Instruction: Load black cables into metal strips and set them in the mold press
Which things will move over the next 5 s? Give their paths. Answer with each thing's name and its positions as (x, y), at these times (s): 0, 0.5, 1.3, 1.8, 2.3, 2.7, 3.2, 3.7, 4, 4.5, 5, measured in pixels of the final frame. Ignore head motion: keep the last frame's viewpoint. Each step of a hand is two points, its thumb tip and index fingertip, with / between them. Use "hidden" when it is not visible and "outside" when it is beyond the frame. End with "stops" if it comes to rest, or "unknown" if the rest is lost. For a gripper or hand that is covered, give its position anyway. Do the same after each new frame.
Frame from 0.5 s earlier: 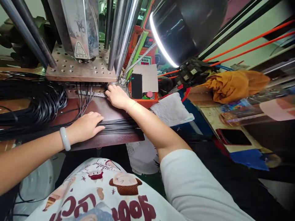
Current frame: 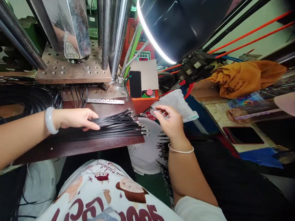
slotted metal strip: (106, 101) (106, 101) (106, 101) (92, 119) (92, 122) (92, 122) (98, 120) (104, 118) (104, 120) (101, 120) (106, 120)
bunch of black cables: (111, 120) (115, 117) (102, 117) (78, 110) (86, 110) (100, 132) (102, 134) (106, 135) (105, 135) stops
left hand: (102, 129)/(91, 130) (110, 121)/(102, 122) (102, 112)/(109, 109) (94, 96)/(95, 98) (98, 104)/(100, 102) (95, 113)/(101, 116) (98, 118)/(104, 119) (102, 122)/(104, 125) (99, 121)/(103, 121) (94, 118)/(97, 120) (92, 121)/(98, 120)
right hand: (154, 111)/(153, 108) (141, 113)/(136, 110) (113, 110)/(107, 107) (103, 118)/(101, 116) (101, 112)/(101, 114) (111, 118)/(107, 119) (109, 120)/(106, 121) (115, 115)/(114, 116) (114, 118)/(111, 120) (113, 119)/(109, 123) (125, 115)/(120, 112)

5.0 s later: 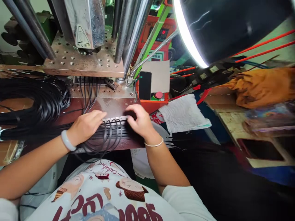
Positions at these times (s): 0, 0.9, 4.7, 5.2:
slotted metal strip: (114, 119) (112, 119) (112, 119) (103, 118)
slotted metal strip: hidden (89, 68) (103, 96) (105, 98)
bunch of black cables: (88, 96) (88, 96) (26, 67) (6, 80)
bunch of black cables: (110, 136) (107, 137) (105, 135) (101, 132)
left hand: (99, 119)/(104, 118) (98, 118)/(100, 120) (50, 67)/(50, 73) (3, 48)/outside
right hand: (133, 115)/(129, 112) (145, 119)/(144, 119) (117, 98)/(118, 98) (119, 117)/(117, 115)

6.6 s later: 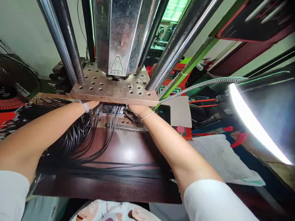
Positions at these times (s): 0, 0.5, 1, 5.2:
bunch of black cables: (107, 134) (109, 134) (112, 131) (112, 131)
left hand: (104, 96)/(107, 95) (97, 111)/(105, 104) (82, 140)/(80, 130) outside
right hand: (130, 99)/(125, 97) (122, 113)/(118, 104) unknown

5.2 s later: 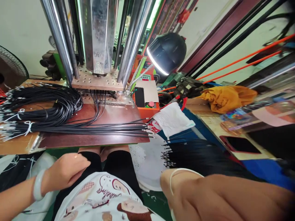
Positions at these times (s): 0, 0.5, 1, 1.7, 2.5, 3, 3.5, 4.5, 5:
slotted metal strip: (111, 104) (113, 101) (116, 119) stops
bunch of black cables: hidden hidden (129, 117) (129, 115) (114, 116) (100, 101) (108, 113) (118, 133) (117, 130)
left hand: (81, 164)/(91, 163) (109, 128)/(110, 124) (126, 121)/(115, 121) (126, 118)/(118, 119) (125, 105)/(130, 109) (118, 98)/(117, 99) (117, 102)/(117, 105) (117, 120)/(114, 125) (109, 114)/(113, 116)

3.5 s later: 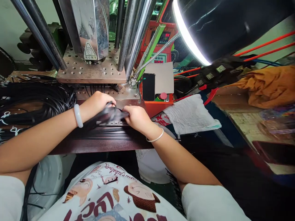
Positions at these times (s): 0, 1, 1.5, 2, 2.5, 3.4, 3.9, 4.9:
bunch of black cables: (105, 115) (117, 143) (116, 138) (116, 137) (115, 137) (118, 138) stops
left hand: (114, 103)/(116, 106) (115, 125)/(113, 129) (105, 118)/(110, 119) (108, 117)/(112, 119) (106, 120)/(113, 117) (98, 112)/(102, 110) stops
right hand: (123, 114)/(122, 116) (123, 122)/(118, 124) (124, 124)/(118, 125) (133, 120)/(130, 120) (132, 122)/(127, 123) (132, 122)/(128, 122) (147, 117)/(142, 120) (138, 120)/(131, 122)

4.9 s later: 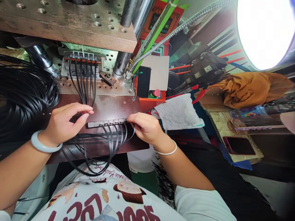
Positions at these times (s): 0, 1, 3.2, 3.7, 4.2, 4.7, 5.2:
slotted metal strip: (82, 59) (91, 85) (93, 94) stops
slotted metal strip: (108, 123) (111, 123) (90, 84) (81, 66) (78, 65) (82, 64) (74, 61)
bunch of black cables: (85, 86) (99, 108) hidden hidden hidden hidden hidden
bunch of black cables: (113, 140) (118, 139) (98, 113) (86, 103) (85, 103) (87, 102) (82, 101)
left hand: (87, 115)/(93, 111) (80, 85)/(75, 81) (67, 89)/(73, 88) (71, 66)/(76, 61) (57, 76)/(66, 66) (72, 68)/(75, 70) (36, 208)/(55, 183)
right hand: (133, 122)/(126, 124) (104, 78)/(106, 84) (110, 88)/(108, 87) (98, 67)/(92, 62) (105, 78)/(96, 72) (124, 88)/(123, 87) (139, 147)/(140, 145)

